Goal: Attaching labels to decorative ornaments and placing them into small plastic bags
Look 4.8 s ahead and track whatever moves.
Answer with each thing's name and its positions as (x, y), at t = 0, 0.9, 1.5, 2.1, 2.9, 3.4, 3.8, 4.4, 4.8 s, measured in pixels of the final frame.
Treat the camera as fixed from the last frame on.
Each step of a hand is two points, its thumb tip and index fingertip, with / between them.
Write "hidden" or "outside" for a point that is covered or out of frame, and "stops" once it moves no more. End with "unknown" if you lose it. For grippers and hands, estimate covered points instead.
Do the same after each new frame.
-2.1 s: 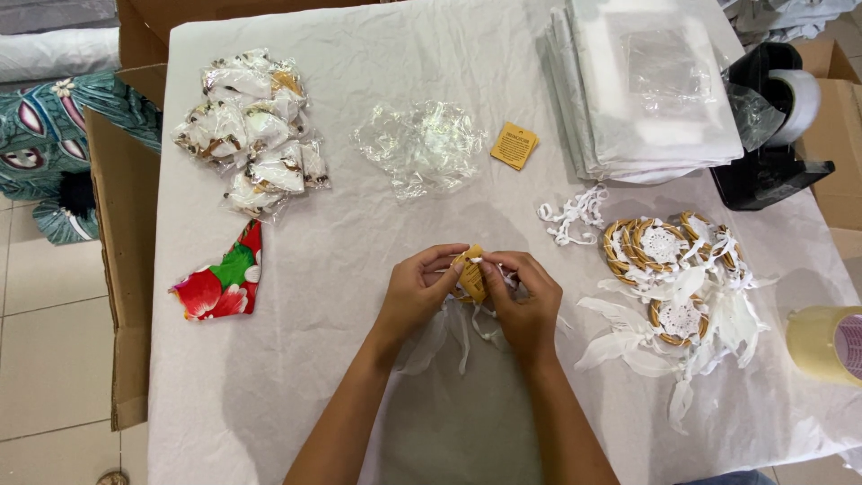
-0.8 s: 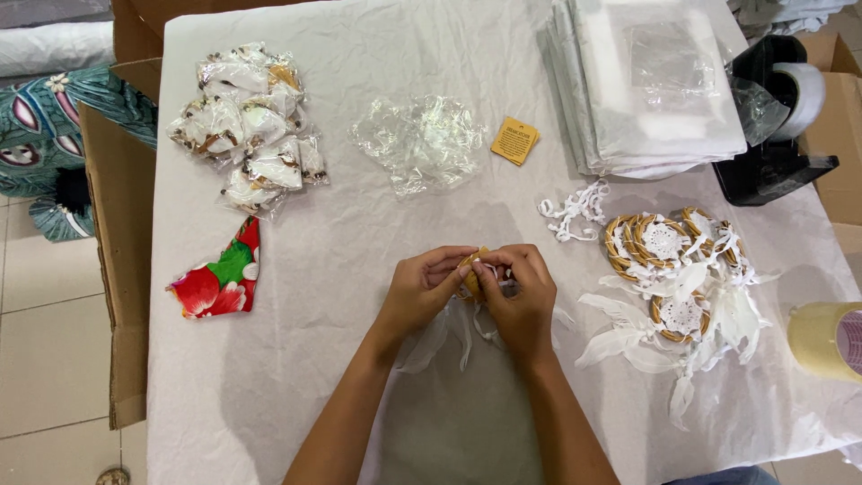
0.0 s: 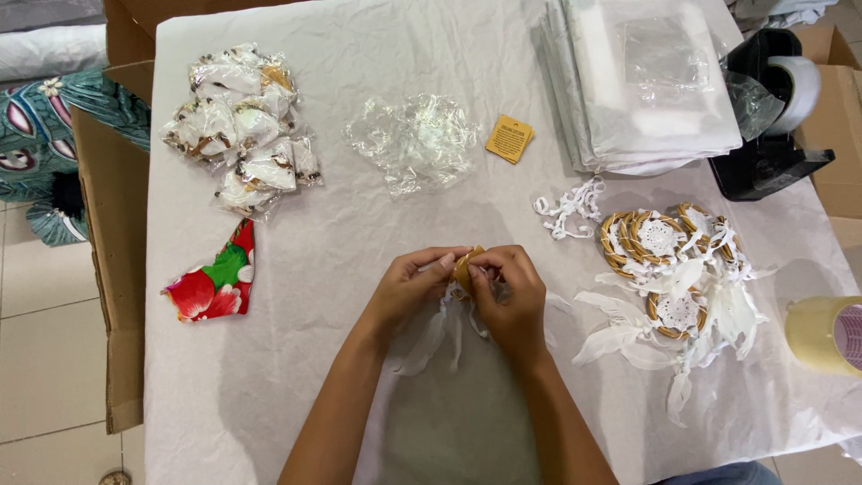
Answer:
left hand: (464, 250)/(479, 244) (465, 272)/(461, 256) (441, 257)/(456, 253) (438, 252)/(450, 252) (454, 254)/(451, 246) (446, 255)/(439, 256) (444, 253)/(437, 258) (462, 259)/(454, 253) (468, 264)/(469, 252)
right hand: (472, 264)/(472, 263) (472, 271)/(475, 261) (469, 271)/(471, 263) (478, 262)/(471, 260) (474, 265)/(476, 260) (472, 268)/(478, 263) (480, 265)/(491, 256) (473, 265)/(481, 259) (468, 264)/(473, 262)

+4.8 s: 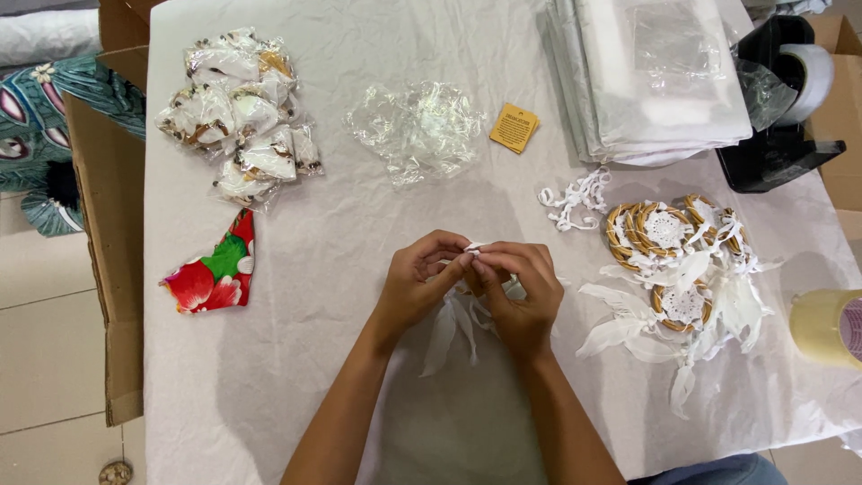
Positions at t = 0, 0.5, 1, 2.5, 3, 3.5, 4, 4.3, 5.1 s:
white feathered dreamcatcher with yellow tag: (471, 283) (477, 291) (475, 304) (462, 299) (456, 300) (453, 304) (447, 296) (444, 297) (452, 309)
left hand: (472, 258)/(473, 246) (468, 267)/(477, 258) (473, 278)/(469, 263) (448, 247)/(447, 239) (436, 242)/(431, 235) (429, 236)/(422, 233) (453, 260)/(443, 250) (462, 270)/(451, 260) (423, 228)/(417, 229)
right hand: (473, 259)/(477, 256) (478, 261)/(481, 251) (474, 272)/(473, 270) (459, 278)/(457, 247) (454, 294)/(456, 255) (451, 299)/(448, 267) (463, 281)/(455, 271) (458, 282)/(447, 288) (448, 297)/(447, 275)

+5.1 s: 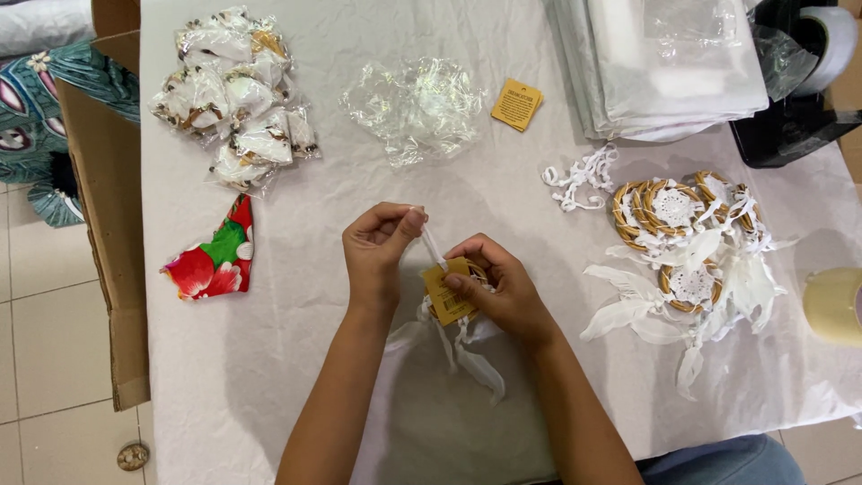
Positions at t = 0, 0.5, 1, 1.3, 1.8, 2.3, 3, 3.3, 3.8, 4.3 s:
white feathered dreamcatcher with yellow tag: (454, 294) (451, 284) (457, 288) (460, 274) (467, 270) (468, 274) (480, 274) (482, 270) (471, 283) (470, 283)
left hand: (422, 211)/(417, 212) (440, 217)/(437, 215) (414, 205)/(421, 212) (413, 200)/(429, 191) (460, 237)/(461, 230) (463, 238)/(463, 234) (470, 254)/(468, 246) (471, 245)/(471, 244) (473, 258)/(473, 245) (469, 248)/(468, 240)
right hand: (450, 281)/(449, 259) (451, 271)/(450, 246) (454, 275)/(453, 255) (458, 262)/(467, 239) (465, 245)/(467, 236) (464, 251)/(463, 246) (480, 251)/(469, 239) (476, 253)/(474, 231) (468, 263)/(466, 259) (460, 261)/(469, 255)

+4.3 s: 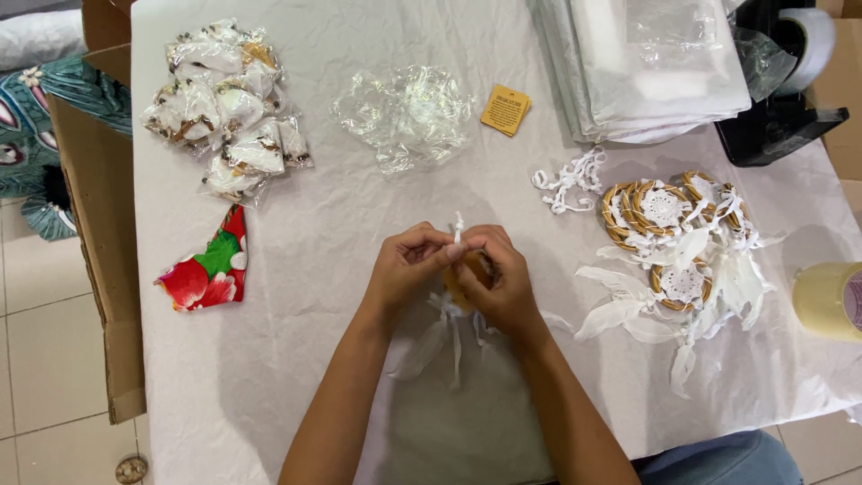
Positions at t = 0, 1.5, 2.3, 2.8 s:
left hand: (460, 251)/(459, 243) (481, 270)/(487, 236) (479, 270)/(481, 237) (473, 271)/(478, 246)
right hand: (451, 264)/(460, 258) (493, 228)/(500, 215) (503, 223)/(500, 210) (487, 234)/(515, 222)

